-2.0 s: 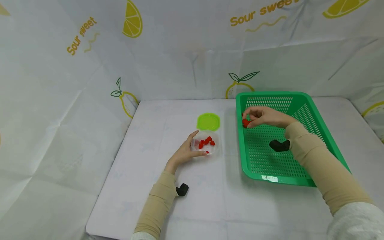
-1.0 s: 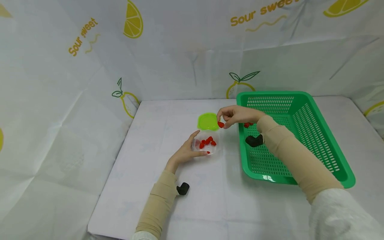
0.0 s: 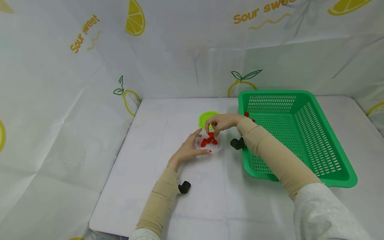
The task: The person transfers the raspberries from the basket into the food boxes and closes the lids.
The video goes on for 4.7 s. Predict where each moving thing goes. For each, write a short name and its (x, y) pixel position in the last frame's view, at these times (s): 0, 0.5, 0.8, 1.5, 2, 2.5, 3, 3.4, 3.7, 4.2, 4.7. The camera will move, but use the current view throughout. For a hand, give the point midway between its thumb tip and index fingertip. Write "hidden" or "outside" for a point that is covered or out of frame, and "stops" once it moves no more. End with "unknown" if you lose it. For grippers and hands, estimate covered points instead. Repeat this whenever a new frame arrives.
red raspberry: (211, 135) (211, 137) (211, 138) (204, 148) stops
right hand: (216, 134) (216, 137) (216, 137) (216, 138) (215, 138) (221, 123) (242, 113) (251, 112) (252, 116) (254, 122) (253, 124)

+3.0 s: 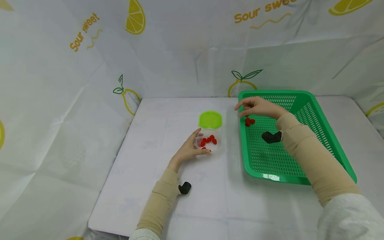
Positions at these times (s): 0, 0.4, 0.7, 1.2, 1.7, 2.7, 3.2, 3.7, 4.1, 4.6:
red raspberry: (247, 124) (247, 124) (247, 124) (247, 124) (248, 124) (251, 126) (253, 123) (252, 119) (243, 116) (225, 118)
right hand: (242, 113) (251, 111) (253, 116) (254, 122) (253, 124) (256, 127) (257, 125) (256, 119) (247, 117) (229, 119)

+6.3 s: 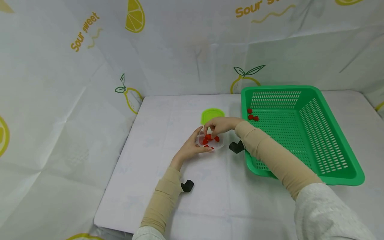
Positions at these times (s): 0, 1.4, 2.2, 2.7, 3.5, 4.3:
right hand: (213, 137) (213, 140) (238, 112) (256, 107) (260, 117) (261, 118)

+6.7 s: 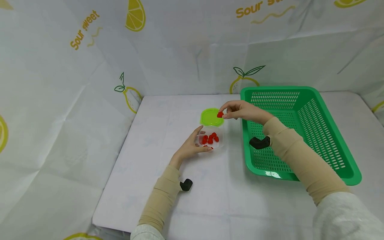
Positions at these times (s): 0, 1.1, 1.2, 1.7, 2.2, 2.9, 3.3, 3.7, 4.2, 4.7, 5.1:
red raspberry: (220, 115) (207, 131) (207, 133) (205, 133) (205, 136) stops
right hand: (226, 115) (212, 131) (213, 133) (210, 133) (211, 136) (211, 136) (211, 133) (218, 113) (249, 100) (257, 114) (255, 117)

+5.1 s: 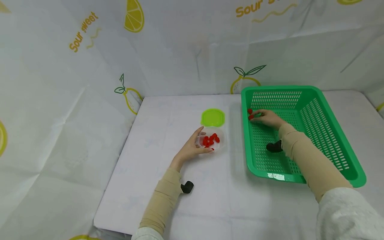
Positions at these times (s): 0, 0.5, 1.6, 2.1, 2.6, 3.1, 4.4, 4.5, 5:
red raspberry: (251, 117) (252, 118) (257, 108) (249, 100) (231, 104) (214, 112) (209, 133) (209, 133) (211, 139)
right hand: (256, 117) (256, 119) (263, 108) (255, 101) (237, 104) (219, 113) (214, 133) stops

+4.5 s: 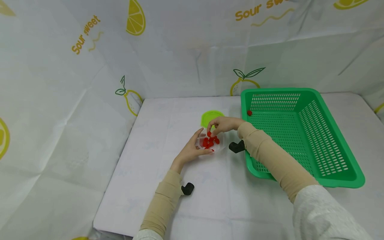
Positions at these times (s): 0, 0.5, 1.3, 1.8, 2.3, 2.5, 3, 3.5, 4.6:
right hand: (214, 135) (214, 135) (210, 128) (229, 106) (255, 95) (258, 98) (256, 105) (255, 112) (254, 117)

